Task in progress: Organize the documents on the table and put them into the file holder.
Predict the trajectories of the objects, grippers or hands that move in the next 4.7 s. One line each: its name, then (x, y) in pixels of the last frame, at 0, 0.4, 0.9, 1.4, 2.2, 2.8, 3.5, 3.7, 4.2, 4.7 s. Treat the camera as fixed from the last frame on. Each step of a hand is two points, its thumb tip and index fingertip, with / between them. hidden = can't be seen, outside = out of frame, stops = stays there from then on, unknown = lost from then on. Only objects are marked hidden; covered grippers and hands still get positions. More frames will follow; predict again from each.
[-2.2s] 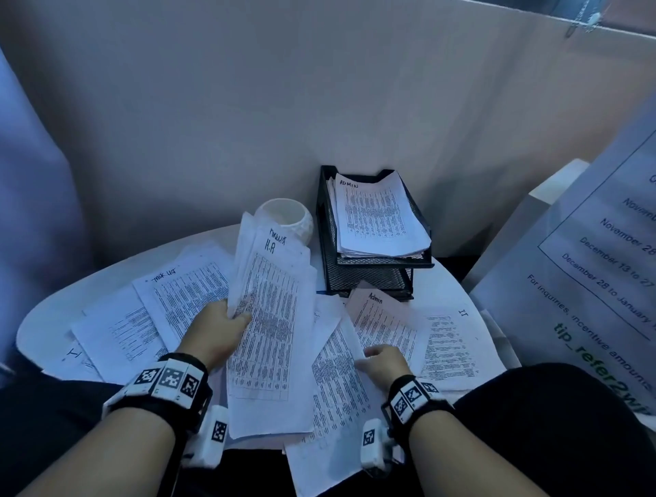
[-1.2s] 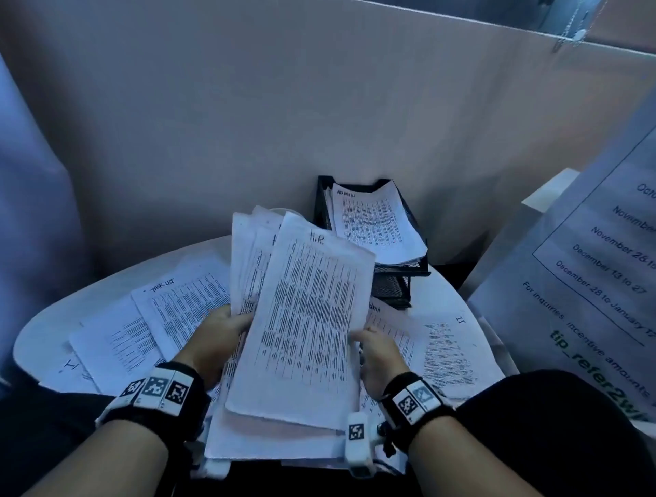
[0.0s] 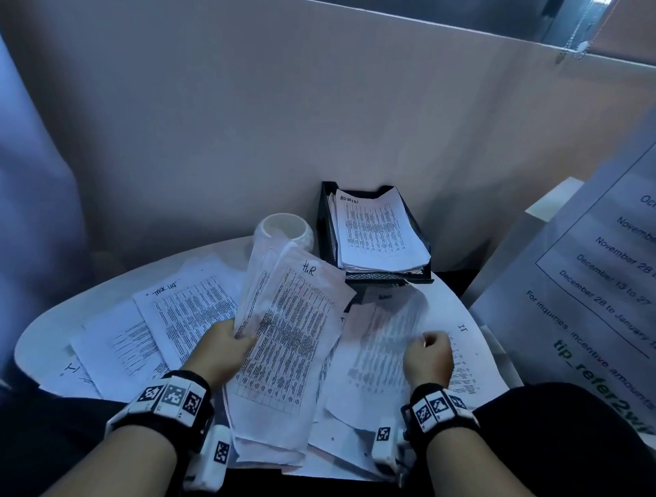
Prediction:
stack of printed papers: (281, 350) (273, 355) (266, 332) (307, 321) (304, 320) (289, 286) (379, 234) (370, 230) (363, 227) (374, 231)
printed sheet marked H.R: (287, 343) (276, 355) hidden hidden hidden hidden hidden hidden hidden hidden
printed sheet marked Admin: (374, 357) (370, 303) (337, 297) (313, 321) (304, 320) (289, 286) hidden hidden hidden hidden
left hand: (260, 317)/(259, 343) (254, 318)/(252, 342) (262, 319)/(265, 320) (291, 319)/(279, 328) (267, 322)/(263, 336) (262, 300)/(263, 306) (269, 317)/(274, 318) (267, 318)/(271, 319) (268, 317)/(272, 318) (278, 330)/(281, 331)
right hand: (424, 341)/(422, 339) (427, 280)/(431, 282) (391, 292)/(391, 293) (345, 318)/(343, 307) (340, 332)/(336, 325) (339, 345)/(332, 338) (399, 274)/(399, 266) (396, 268)/(395, 257) (392, 269)/(388, 265) (430, 349)/(442, 343)

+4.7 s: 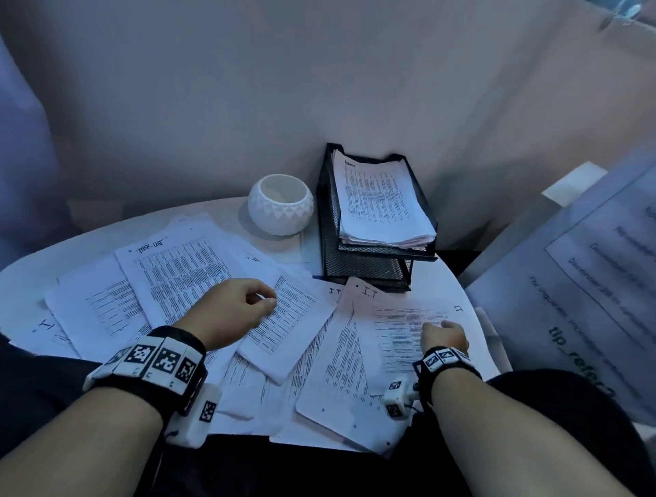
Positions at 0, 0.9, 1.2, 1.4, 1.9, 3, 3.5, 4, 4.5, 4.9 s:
printed sheet marked IT: (408, 338) (422, 336) (426, 331) (423, 331) (400, 268) (276, 319) (249, 316) hidden hidden hidden
hole-punched sheet marked I.T.: (343, 367) (343, 367) (343, 367) (343, 367) (343, 367) (352, 351) (340, 281) (303, 302) (276, 306) (273, 312)
printed sheet marked IT: hidden hidden hidden hidden hidden hidden (369, 416) (369, 416) (369, 416) (386, 406)
left hand: (275, 299)/(278, 300) (279, 313)/(283, 314) (278, 312)/(282, 313) (280, 311)/(283, 311) (284, 293)/(286, 288) (246, 292)/(237, 308) (217, 288)/(222, 300) (259, 268)/(273, 291) (253, 293)/(245, 304) (251, 297)/(242, 312)
right hand: (427, 327)/(438, 322) (423, 356)/(465, 345) (440, 348)/(475, 346) (456, 335)/(481, 349) (401, 273)/(402, 268) (398, 359)/(397, 353) (402, 264)/(401, 271) (348, 311)/(348, 307) (368, 355)/(392, 347) (362, 381)/(369, 376)

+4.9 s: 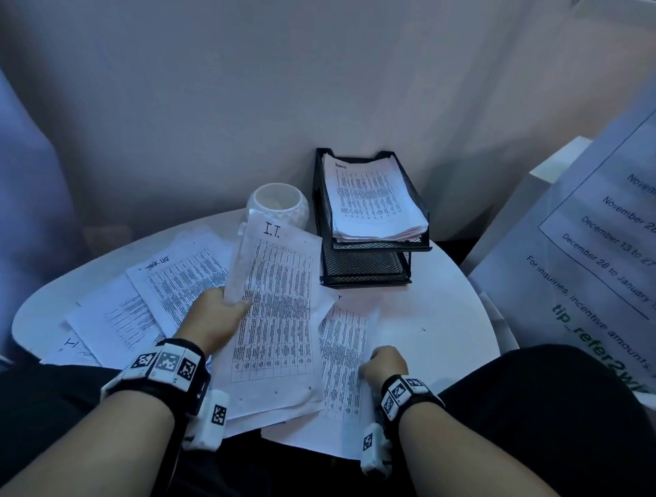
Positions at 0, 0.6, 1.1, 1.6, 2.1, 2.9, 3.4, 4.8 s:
hole-punched sheet marked I.T.: (275, 313) (259, 306) hidden hidden hidden hidden hidden hidden
printed sheet marked IT: (343, 369) (359, 269) (279, 299) (227, 289) (214, 283) (233, 274) hidden hidden
printed sheet marked ADMIN: (299, 308) (299, 308) (299, 308) (299, 308) (292, 293) (317, 251) (262, 262) (188, 264)
left hand: (250, 299)/(243, 314) (237, 291)/(234, 304) (258, 261)/(260, 271) (219, 289)/(219, 300) (209, 290)/(212, 301) (218, 275)/(223, 286) (217, 252)/(239, 262) (198, 270)/(206, 265)
right hand: (368, 373)/(373, 368) (414, 241)/(409, 254) (341, 305)/(338, 300) (341, 303)/(350, 295) (316, 305)/(315, 303) (377, 292)/(376, 282) (324, 319)/(324, 303) (312, 321)/(323, 302)

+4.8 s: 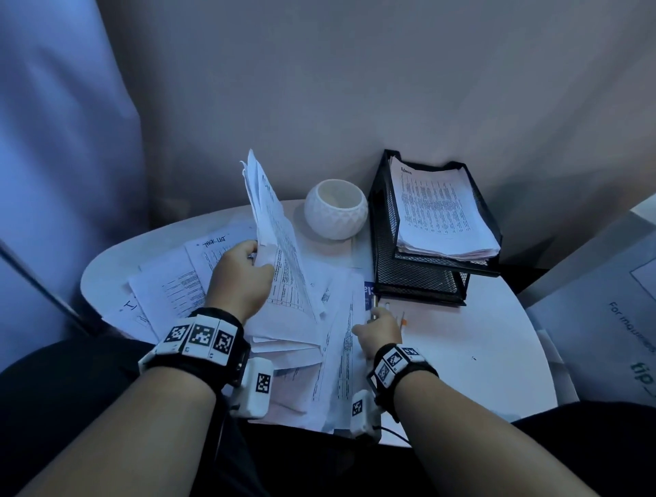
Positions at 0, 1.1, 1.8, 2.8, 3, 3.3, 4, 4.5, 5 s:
printed sheet marked ADMIN: (282, 261) (342, 275) hidden hidden hidden hidden hidden hidden hidden
sheet with printed table: (346, 343) (404, 296) (367, 325) hidden hidden hidden hidden hidden hidden
bundle of printed papers: hidden hidden (357, 326) (375, 282) (361, 297) (356, 285) (356, 293) (428, 287) (405, 268)
left hand: (268, 262)/(275, 257) (338, 280)/(341, 275) (326, 264)/(335, 286) (316, 302)/(320, 283) (304, 301)/(313, 282) (311, 286)/(306, 293) (314, 283)/(314, 293) (329, 302)/(327, 304) (325, 296)/(320, 298)
right hand: (361, 329)/(373, 311) (448, 307)/(443, 304) (402, 308)/(396, 304) (418, 288)/(421, 274) (407, 301)/(407, 283) (387, 311)/(383, 290) (387, 356)/(382, 344) (437, 326)/(439, 320) (434, 269)/(421, 284)

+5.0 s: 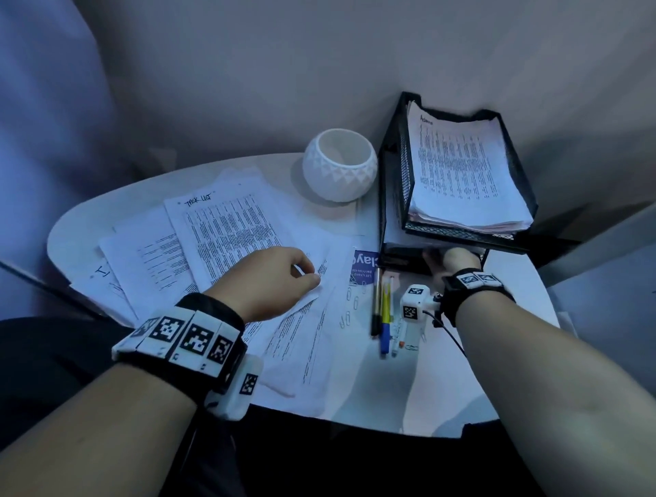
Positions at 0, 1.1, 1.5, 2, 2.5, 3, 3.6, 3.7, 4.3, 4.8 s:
printed sheet marked Task List: (231, 236) (231, 236) (237, 250) (241, 216) (195, 206) (211, 209) (208, 196) (225, 202) (227, 174) hidden
printed sheet marked I-T: hidden hidden hidden hidden (280, 283) (305, 274) (380, 260) (365, 265) (286, 271) (210, 221)
left hand: (318, 274)/(312, 275) (277, 254)/(276, 258) (246, 266)/(247, 271) (246, 226)/(199, 201) (180, 213)/(187, 212) (184, 214)/(201, 210) (158, 195)/(170, 180) (185, 201)/(199, 198) (265, 209)/(264, 233) (171, 217)/(182, 216)
right hand: (449, 241)/(433, 256) (288, 282)/(313, 287) (320, 274)/(319, 280) (332, 285)/(333, 275) (315, 272)/(318, 265) (338, 257)/(334, 260) (441, 256)/(442, 243) (431, 254)/(428, 240) (348, 238)/(352, 239) (287, 273)/(316, 262)

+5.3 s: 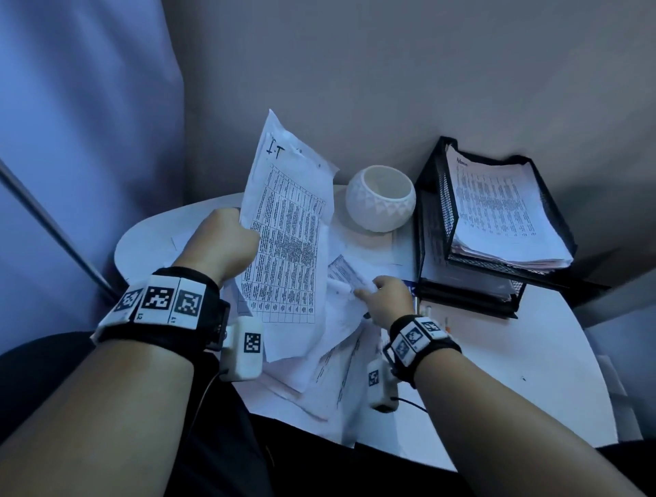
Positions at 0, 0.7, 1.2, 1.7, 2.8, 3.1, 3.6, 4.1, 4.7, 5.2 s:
printed sheet marked I-T: (287, 241) (317, 250) hidden hidden hidden hidden hidden hidden hidden hidden
printed sheet with blue H.R.: (338, 302) (408, 213) (327, 223) (284, 201) (311, 227) (317, 226) (303, 226) (285, 161) (245, 145) (259, 148)
hole-punched sheet marked I.T.: hidden hidden hidden (340, 331) (445, 244) (438, 219) (390, 218) (343, 217) (305, 201) (303, 205)
creased printed sheet: hidden hidden hidden hidden (378, 368) (378, 368) (378, 368) (378, 368) (378, 368) (383, 330)
left hand: (247, 233)/(259, 238) (296, 228)/(307, 234) (304, 215)/(302, 216) (249, 214)/(250, 213) (280, 233)/(286, 230) (280, 230)/(291, 223) (287, 222)/(303, 208) (313, 235)/(308, 226) (274, 225)/(281, 216) (276, 228)/(283, 220)
right hand: (357, 290)/(366, 298) (464, 271)/(456, 267) (382, 286)/(375, 287) (339, 300)/(346, 287) (536, 246)/(538, 260) (502, 256)/(502, 249) (444, 283)/(440, 270) (382, 299)/(379, 291) (369, 320)/(381, 308) (411, 277)/(418, 298)

